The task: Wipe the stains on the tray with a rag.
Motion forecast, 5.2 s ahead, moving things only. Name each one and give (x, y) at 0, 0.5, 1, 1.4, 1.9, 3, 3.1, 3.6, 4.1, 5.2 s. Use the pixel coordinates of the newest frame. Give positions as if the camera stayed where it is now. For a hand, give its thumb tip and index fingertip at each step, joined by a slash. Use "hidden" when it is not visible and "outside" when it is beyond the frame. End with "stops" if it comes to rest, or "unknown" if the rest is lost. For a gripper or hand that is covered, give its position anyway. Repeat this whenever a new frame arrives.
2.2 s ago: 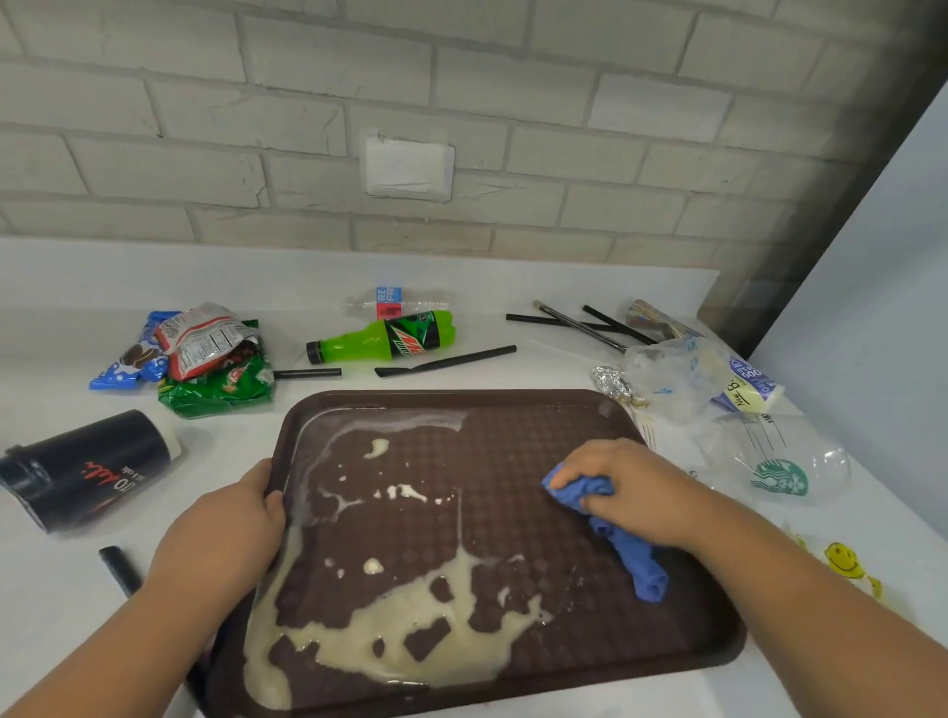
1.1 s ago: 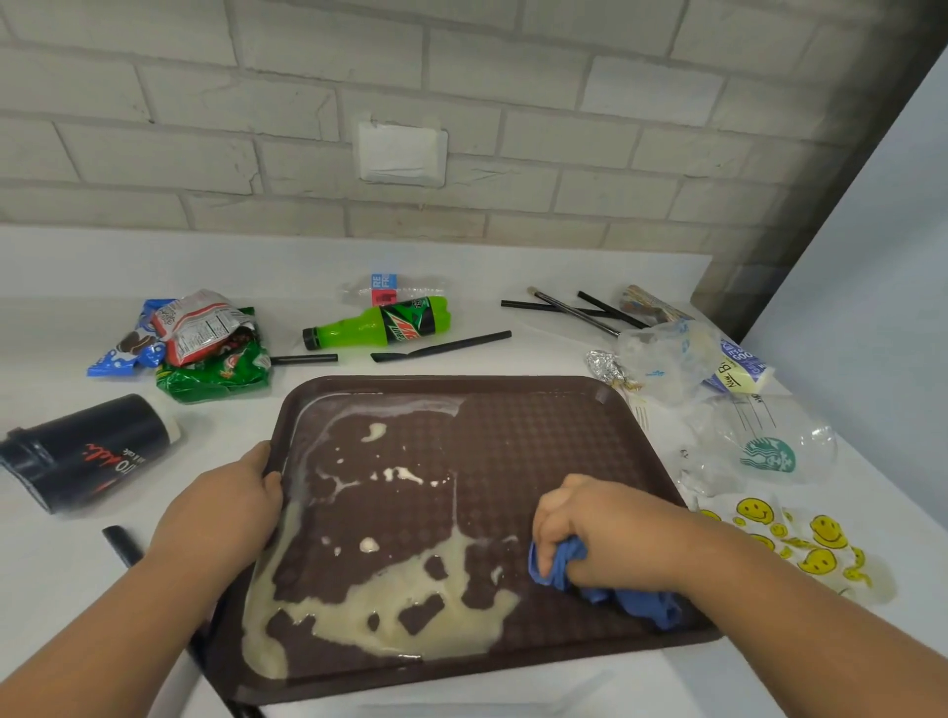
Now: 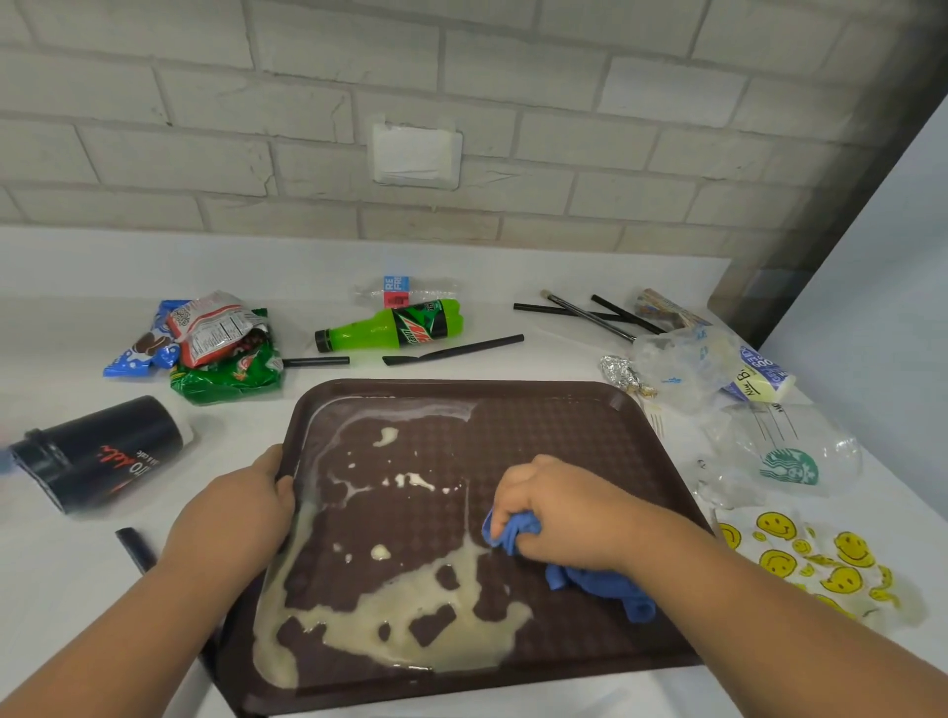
blue cleaning rag: (560, 560) (563, 557) (610, 476) (578, 473) (607, 477) (482, 416) (469, 421) (516, 446) (462, 427) (490, 506)
right hand: (514, 535)/(486, 537) (513, 527)/(488, 526) (593, 413)/(593, 414) (541, 417)/(518, 397) (603, 421)/(594, 408) (489, 415)/(466, 394) (480, 420)/(448, 400) (491, 418)/(463, 407) (466, 423)/(431, 407) (504, 502)/(452, 503)

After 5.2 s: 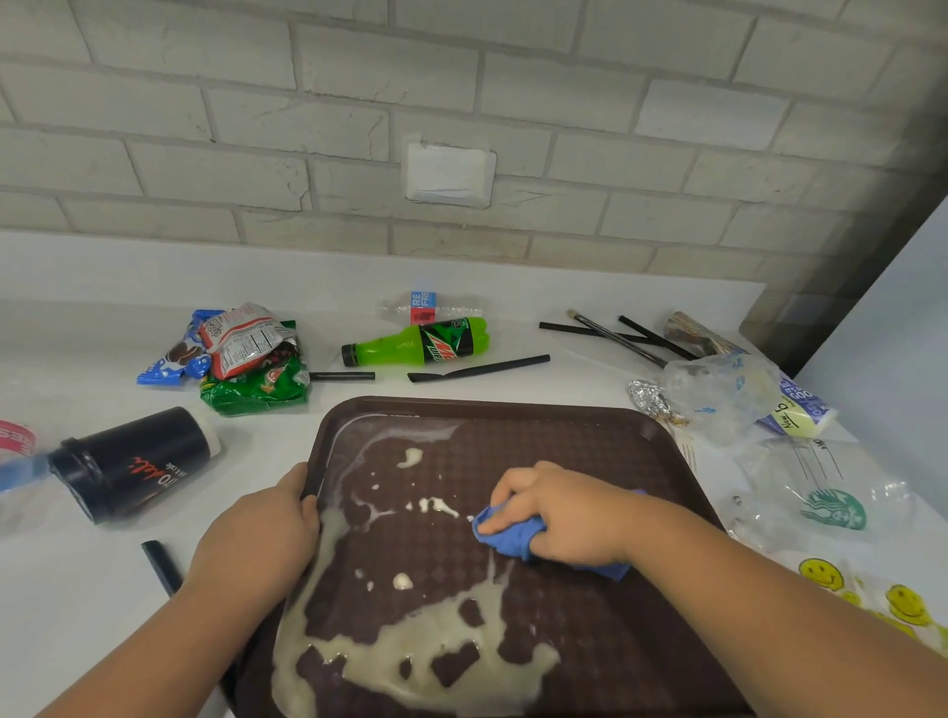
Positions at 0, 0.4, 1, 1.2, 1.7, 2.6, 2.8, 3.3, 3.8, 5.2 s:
blue cleaning rag: (515, 536) (543, 566) (559, 628) (577, 629) (547, 686) (486, 680) (487, 685) (494, 689) (452, 693) (528, 613)
right hand: (530, 532)/(476, 530) (556, 560)/(498, 560) (578, 612)/(512, 620) (592, 615)/(527, 622) (564, 669)/(504, 693) (507, 677)/(453, 676) (501, 672)/(462, 684) (524, 670)/(472, 702) (480, 686)/(424, 699) (534, 608)/(490, 618)

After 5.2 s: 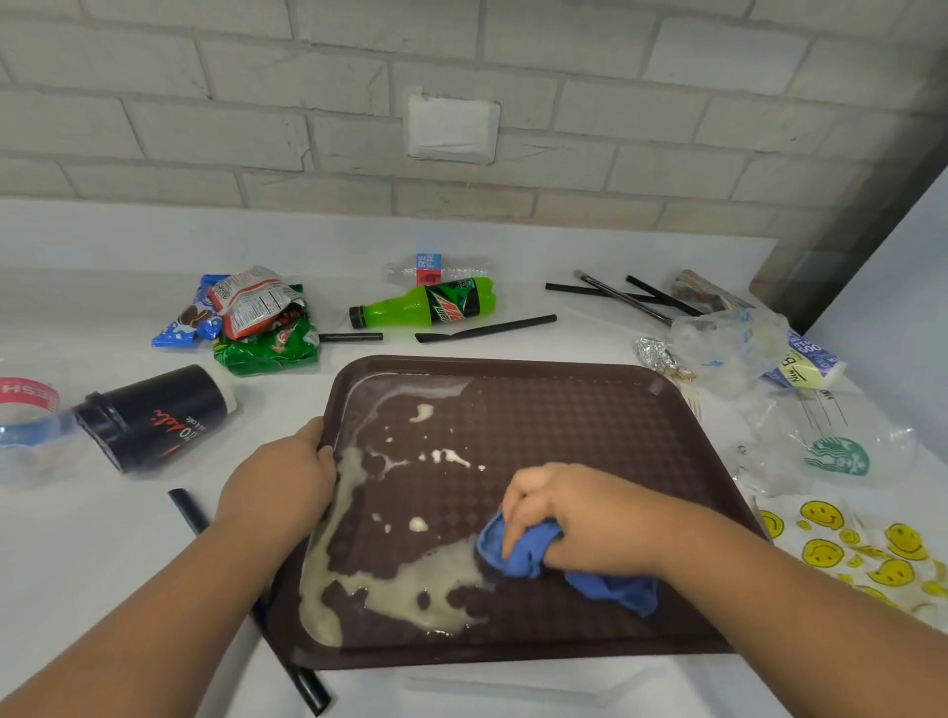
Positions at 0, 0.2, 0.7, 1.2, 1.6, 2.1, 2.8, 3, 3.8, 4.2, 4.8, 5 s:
blue cleaning rag: (536, 551) (520, 533) (573, 517) (519, 535) (548, 511) (504, 474) (615, 452) (635, 452) (586, 429) (482, 417) (505, 426) (479, 428)
right hand: (542, 546)/(500, 555) (527, 533)/(485, 540) (530, 502)/(496, 474) (503, 546)/(479, 523) (528, 514)/(503, 496) (486, 478)/(470, 451) (577, 373)/(567, 373) (610, 380)/(624, 387) (569, 384)/(588, 379) (470, 391)/(473, 379) (469, 394)/(457, 397) (451, 404)/(433, 396)

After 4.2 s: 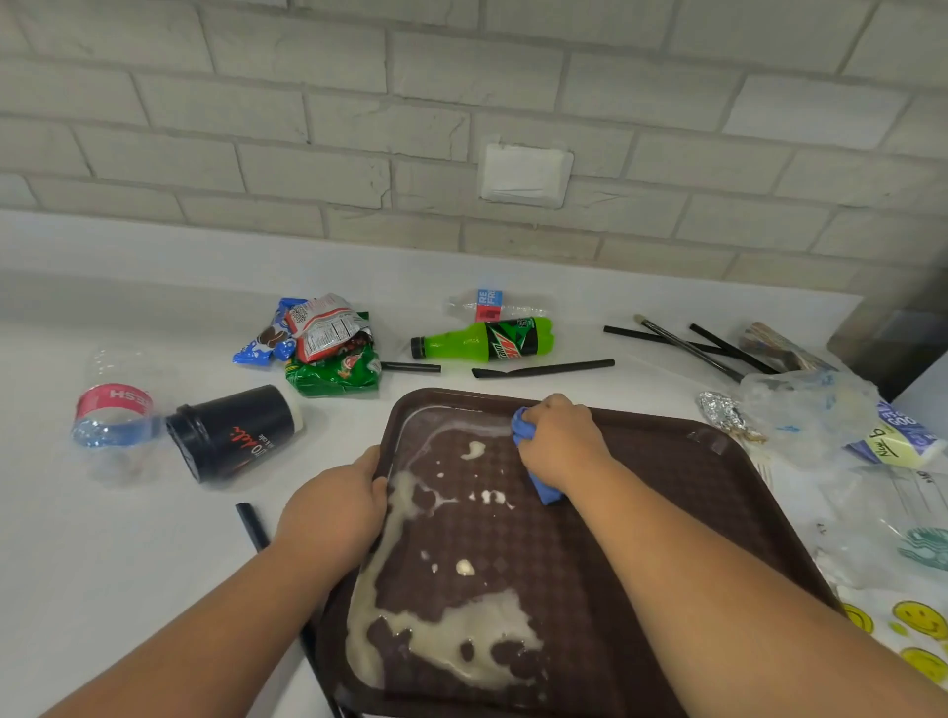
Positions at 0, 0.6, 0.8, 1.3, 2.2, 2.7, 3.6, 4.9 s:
blue cleaning rag: (533, 459) (557, 472) (531, 471) (498, 451) (517, 499) (554, 501) (478, 503) (483, 441)
right hand: (523, 431)/(527, 419) (523, 436)/(510, 436) (504, 444)/(486, 433) (488, 437)/(471, 427) (496, 493)/(469, 485) (538, 495)/(509, 495) (485, 523)/(473, 474) (495, 454)/(478, 411)

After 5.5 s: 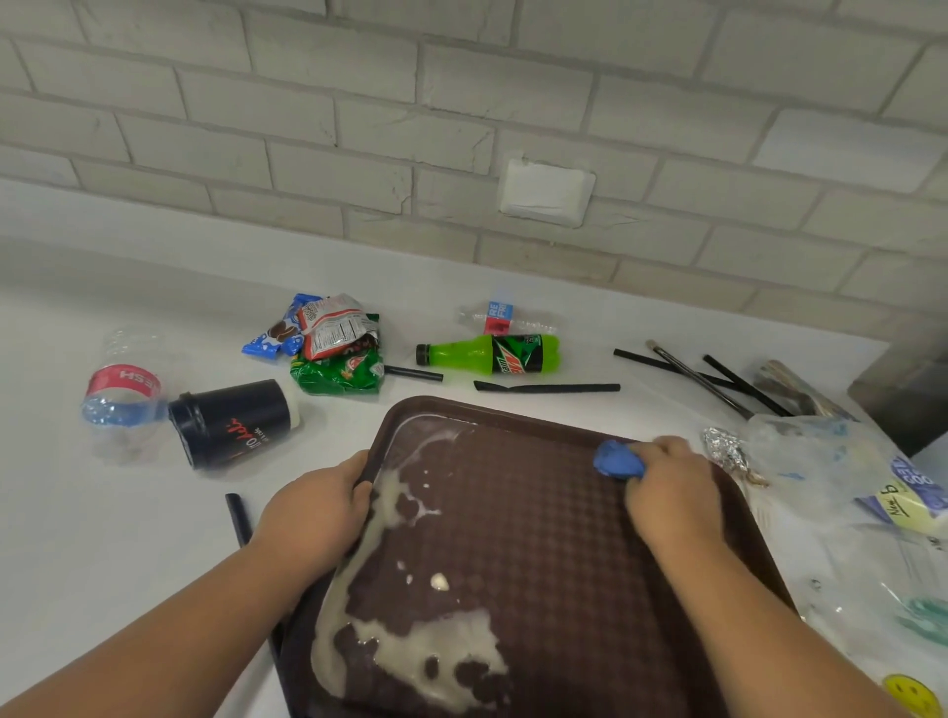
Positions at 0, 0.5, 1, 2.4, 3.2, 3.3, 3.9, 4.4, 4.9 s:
blue cleaning rag: (618, 460) (667, 469) (554, 469) (525, 461) (686, 476) (665, 471) (619, 472) (516, 461) (524, 463)
right hand: (643, 479)/(631, 452) (681, 484)/(693, 462) (581, 463)/(560, 437) (543, 450)/(530, 431) (705, 461)/(709, 455) (686, 469)/(688, 455) (634, 469)/(642, 452) (545, 439)/(517, 427) (545, 453)/(545, 422)

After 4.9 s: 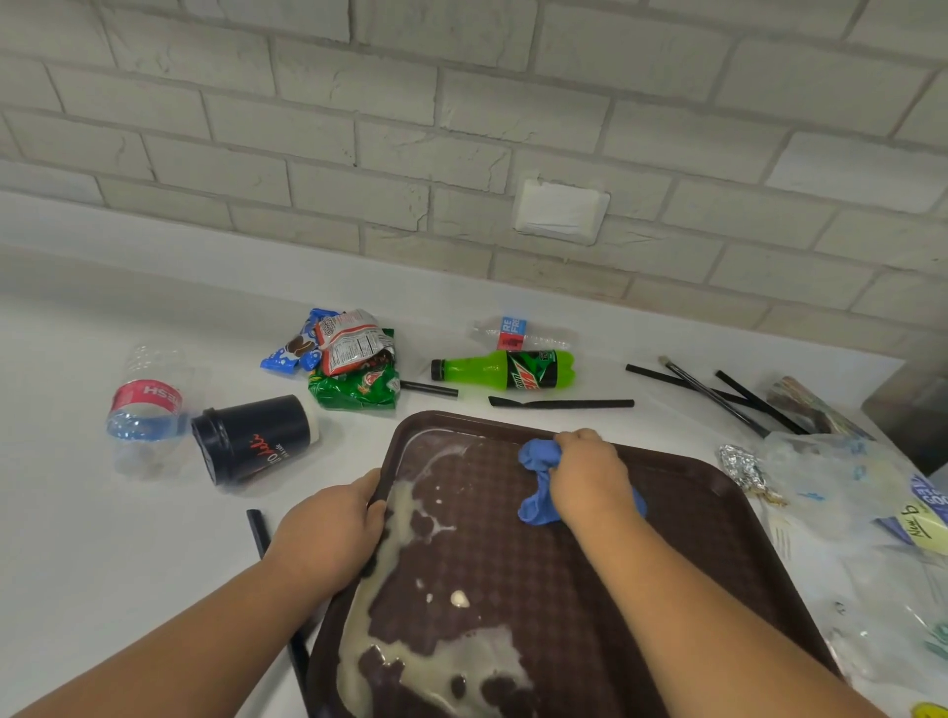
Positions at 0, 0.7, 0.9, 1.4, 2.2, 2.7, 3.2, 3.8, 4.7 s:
blue cleaning rag: (541, 480) (555, 484) (561, 479) (451, 449) (450, 479) (460, 470) (427, 469) (420, 490) (460, 533)
right hand: (562, 470)/(561, 439) (563, 478)/(551, 449) (553, 472)/(581, 449) (458, 471)/(454, 437) (434, 442)/(432, 425) (435, 438)/(429, 422) (430, 470)/(407, 456) (423, 489)/(397, 480) (444, 518)/(419, 500)

